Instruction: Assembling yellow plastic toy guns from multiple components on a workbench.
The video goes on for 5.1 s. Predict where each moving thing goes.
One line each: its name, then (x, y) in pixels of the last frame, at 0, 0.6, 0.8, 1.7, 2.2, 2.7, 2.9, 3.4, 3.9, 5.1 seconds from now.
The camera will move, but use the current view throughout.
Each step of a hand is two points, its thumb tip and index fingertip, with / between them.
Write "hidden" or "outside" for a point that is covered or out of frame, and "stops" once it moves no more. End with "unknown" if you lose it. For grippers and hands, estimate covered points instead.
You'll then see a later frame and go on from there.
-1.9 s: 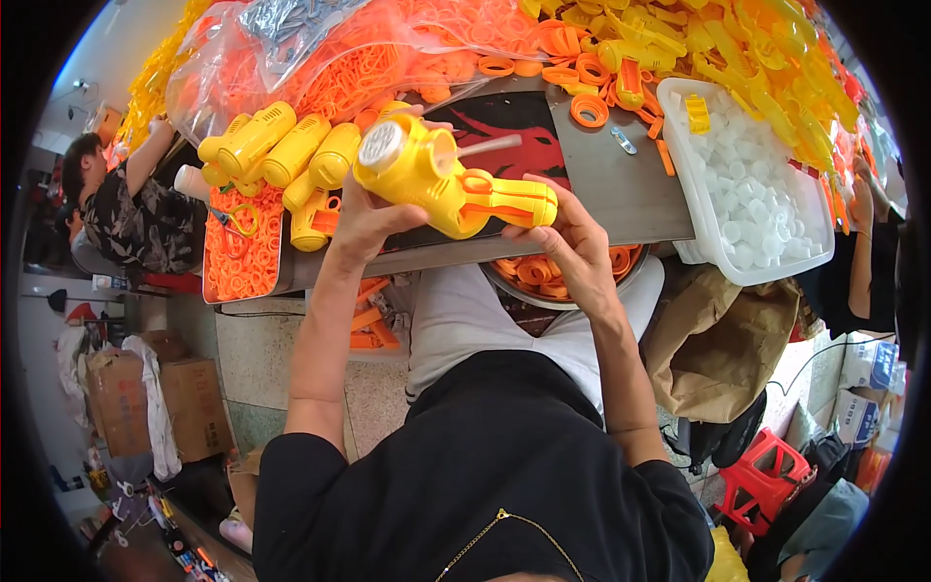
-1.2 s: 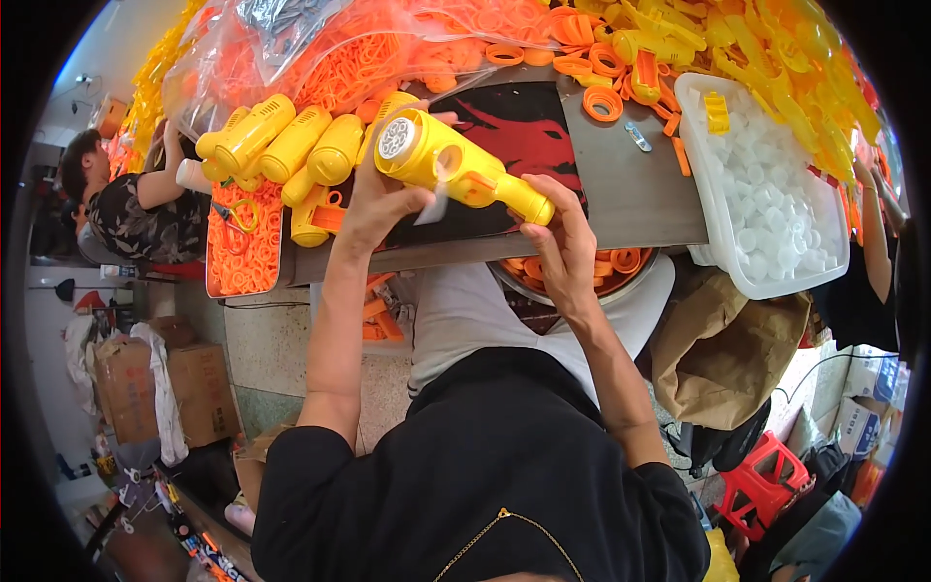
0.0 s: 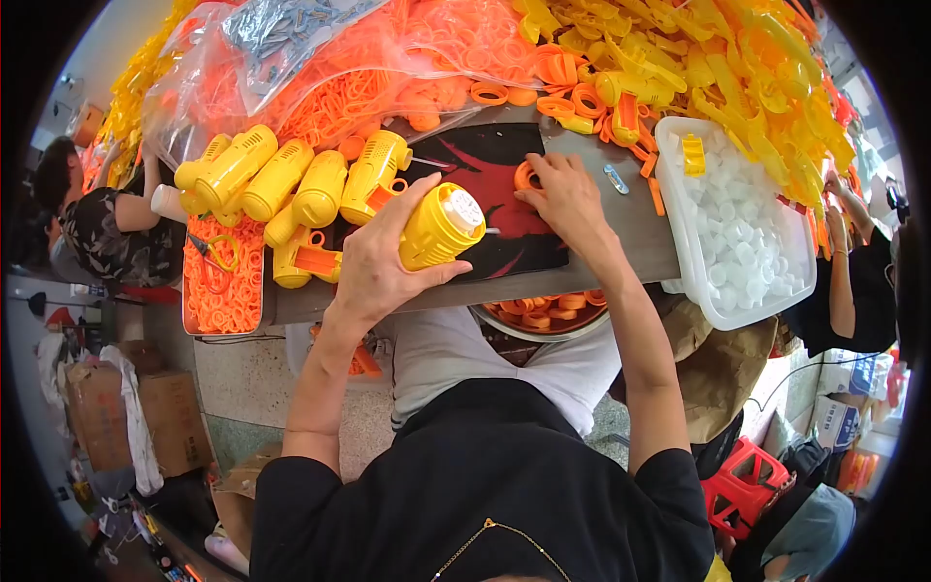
yellow toy gun: (436, 228) (507, 213) (507, 206) (508, 210) (506, 268) (433, 233) (416, 268) (434, 223) (473, 159) (487, 227)
wide orange nozzle ring: (528, 178) (538, 207) (541, 203) (546, 205) (542, 263) (432, 175) (383, 203) (400, 157) (436, 119) hidden
left hand: (466, 263)/(437, 180) (518, 251)/(507, 177) (522, 249)/(517, 177) (519, 249)/(538, 160) (506, 290)/(540, 232) (437, 239)/(435, 169) (379, 249)/(424, 216) (393, 190)/(446, 179) (474, 156)/(447, 137) (493, 260)/(464, 199)
right hand: (528, 182)/(541, 154) (541, 219)/(532, 166) (544, 202)/(534, 162) (547, 217)/(545, 170) (511, 208)/(493, 207) (562, 99)/(557, 95) (569, 97)/(565, 93) (564, 59)/(560, 57) (498, 200)/(503, 171) (569, 48)/(573, 49)

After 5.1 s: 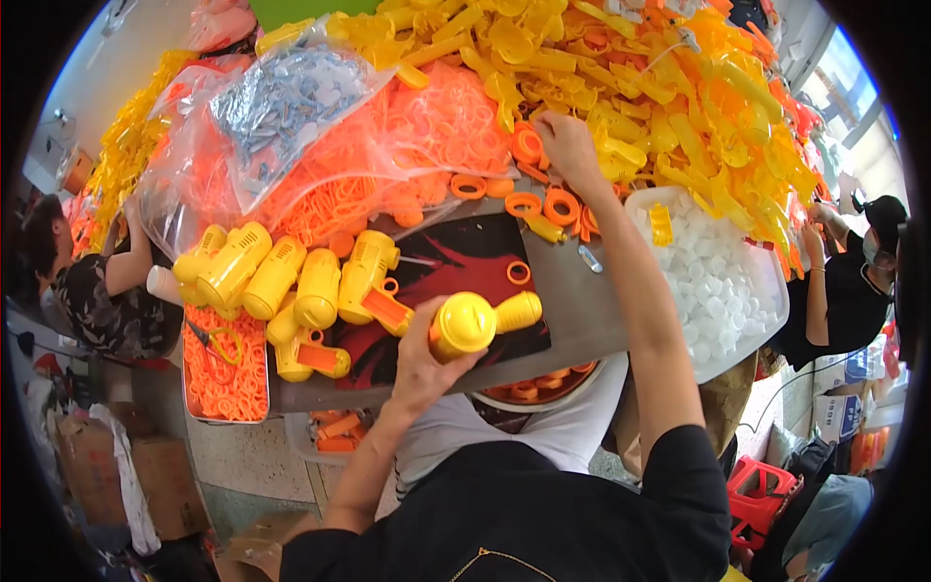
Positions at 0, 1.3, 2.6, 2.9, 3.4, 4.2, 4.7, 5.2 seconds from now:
yellow toy gun: (471, 323) (493, 338) (417, 353) (428, 348) (420, 341) (414, 352) (404, 365) (407, 376)
wide orange nozzle ring: hidden (514, 328) hidden (431, 412) (432, 407) (429, 417) (420, 428) (419, 438)
wide orange nozzle ring: (467, 186) (467, 186) (482, 190) (489, 219) stops
left hand: (480, 351)/(449, 300) (507, 359)/(502, 303) (436, 371)/(388, 314) (442, 367)/(399, 309) (434, 355)/(391, 307) (425, 363)/(379, 318) (420, 375)/(372, 331) (423, 388)/(373, 340)
right hand: (535, 132)/(538, 131) (526, 292)/(510, 277) (481, 208)/(483, 194) (511, 221)/(512, 204) (582, 250)/(581, 239) (538, 254)/(536, 241) (414, 221)/(408, 217) (394, 221)/(385, 213)

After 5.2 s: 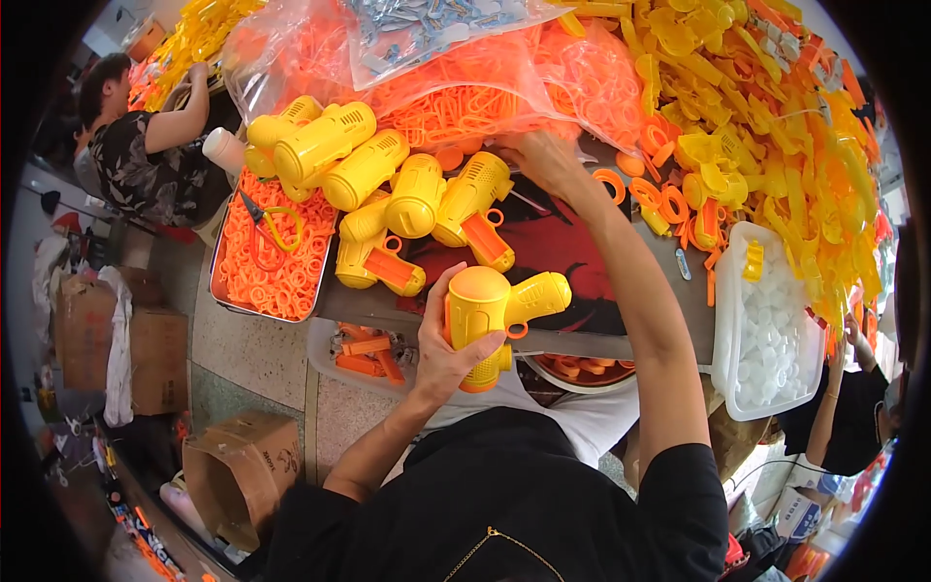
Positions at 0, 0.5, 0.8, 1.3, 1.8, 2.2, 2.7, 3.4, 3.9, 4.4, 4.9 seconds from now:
yellow toy gun: (487, 316) (490, 318) (480, 323) (467, 323) (490, 302) (513, 305) (556, 328) (576, 335) (465, 329) (520, 312) (532, 309)
wide orange nozzle ring: (479, 387) (481, 391) (476, 397) (469, 399) (488, 381) hidden hidden hidden (435, 265) (504, 246) (532, 253)
small thin orange ring: (623, 249) (623, 249) (623, 249) (623, 249) (623, 249) (623, 249) (623, 249) (623, 249) (623, 249) (603, 260) (592, 283)
orange end cap: hidden hidden (514, 138) (527, 144) (586, 263) (597, 286) (634, 338) (583, 344) (550, 347) (601, 348) (599, 352)
left hand: (502, 335)/(460, 266) (505, 341)/(466, 269) (499, 343)/(458, 278) (486, 343)/(441, 277) (503, 319)/(458, 250) (528, 328)/(487, 246) (549, 351)/(537, 263) (562, 363)/(593, 294) (465, 296)/(459, 258) (521, 278)/(512, 243) (550, 289)/(532, 249)
right hand: (507, 152)/(498, 140) (526, 136)/(528, 121) (511, 142)/(520, 124) (528, 163)/(532, 129) (584, 271)/(594, 234) (601, 299)/(589, 263) (617, 293)/(591, 280) (631, 276)/(590, 305) (587, 295)/(595, 282) (615, 268)/(598, 259) (591, 297)/(591, 261)

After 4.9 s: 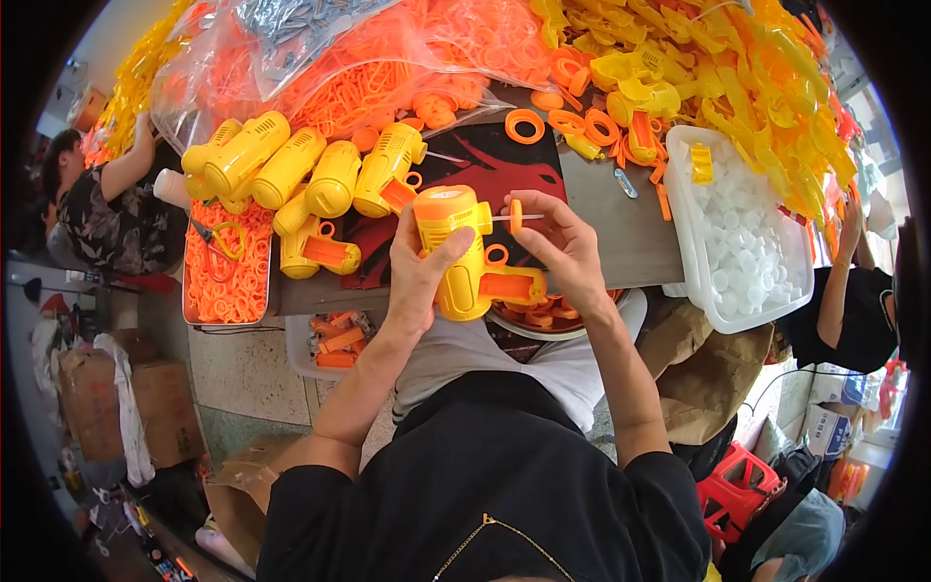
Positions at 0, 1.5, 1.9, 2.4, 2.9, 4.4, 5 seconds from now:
yellow toy gun: (458, 256) (516, 216) (511, 216) (490, 217) (497, 223) (533, 221) (524, 220)
wide orange nozzle ring: (444, 202) (551, 205) (561, 207) (558, 208) hidden (577, 204) (567, 210)
small thin orange ring: (515, 217) (541, 237) (545, 240) (541, 240) hidden hidden (552, 241)
orange end cap: (540, 285) (487, 292) (485, 294) (474, 292) (486, 293) (508, 289) (493, 292)
clear bag of orange loops: (371, 73) (371, 73) (371, 73) (358, 84) (352, 84) (375, 81) (375, 81)
left hand: (468, 231)/(447, 200) (501, 244)/(490, 193) (500, 238)/(479, 199) (499, 234)/(474, 197) (505, 236)/(492, 196) (489, 237)/(486, 207) (490, 231)/(481, 203)
right hand: (518, 232)/(512, 197) (566, 192)/(569, 180) (577, 102)/(578, 103) (430, 100)/(428, 89) (385, 82)/(386, 71) (503, 213)/(500, 205) (626, 192)/(638, 200)

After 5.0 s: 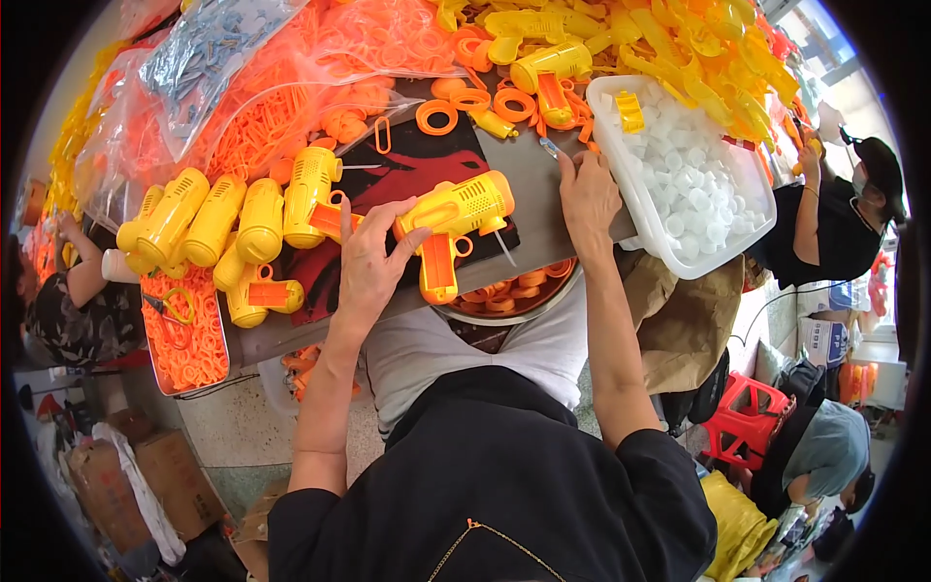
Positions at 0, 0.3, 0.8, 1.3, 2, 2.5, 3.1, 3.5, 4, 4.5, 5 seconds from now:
yellow toy gun: (454, 215) (450, 218) (450, 218) (455, 214) (444, 216) (445, 216) (450, 215) (452, 215) (450, 218) (415, 208) (460, 230)
orange end cap: (439, 295) (442, 294) (442, 294) (441, 294) (441, 295) (443, 294) (444, 293) (441, 295) (444, 296) (470, 232) (509, 276)
blue label plate: (551, 148) (556, 154) (467, 181) (493, 196) (442, 212) (443, 211) (442, 213) (439, 213) (438, 214) hidden hidden
orange oval loop: (383, 135) (383, 135) (383, 135) (383, 135) (383, 135) (383, 135) (383, 135) (383, 135) (383, 135) (383, 135) (422, 113)
left hand: (427, 232)/(412, 205) (439, 219)/(416, 186) (461, 185)/(458, 154) (429, 231)/(421, 213) (430, 230)/(422, 213) (432, 230)/(426, 211) (434, 227)/(426, 209) (431, 239)/(432, 225) (429, 243)/(438, 225) (423, 244)/(374, 181) (463, 256)/(442, 196)
right hand: (564, 159)/(578, 164) (566, 160)/(577, 165) (497, 168)/(494, 177) (513, 192)/(523, 197) (473, 227)/(454, 208) (466, 238)/(441, 217) (488, 223)/(467, 202) (469, 196)/(460, 168) (456, 223)/(443, 184) (424, 136)/(418, 144) (423, 128)/(426, 124)

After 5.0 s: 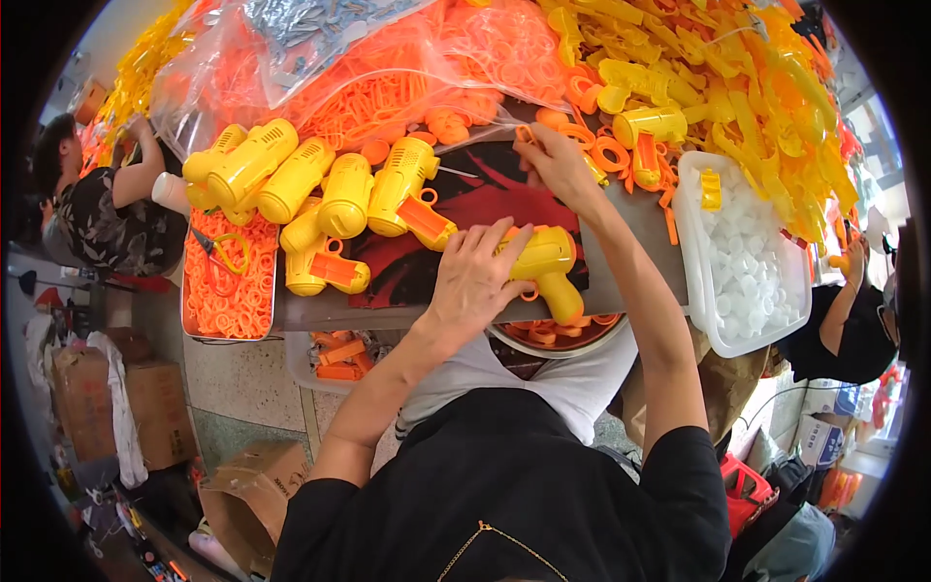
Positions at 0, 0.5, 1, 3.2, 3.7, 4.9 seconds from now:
yellow toy gun: (535, 259) (541, 254) (532, 260) (546, 242) stops
orange end cap: (570, 314) (581, 312) (573, 313) (589, 300) stops
orange oval loop: (524, 137) (541, 237) (535, 246) hidden hidden hidden
clear bag of blue labels: (317, 29) (317, 29) (317, 29) (346, 8) (344, 3) outside
left hand: (533, 285)/(531, 224) (530, 233)/(531, 214) (531, 239)/(524, 216) (366, 91)/(364, 90) (334, 81)/(334, 79) (308, 70)/(318, 56)
right hand: (522, 151)/(525, 149) (568, 240)/(562, 219) (545, 237)/(548, 231) (627, 206)/(623, 196) stops

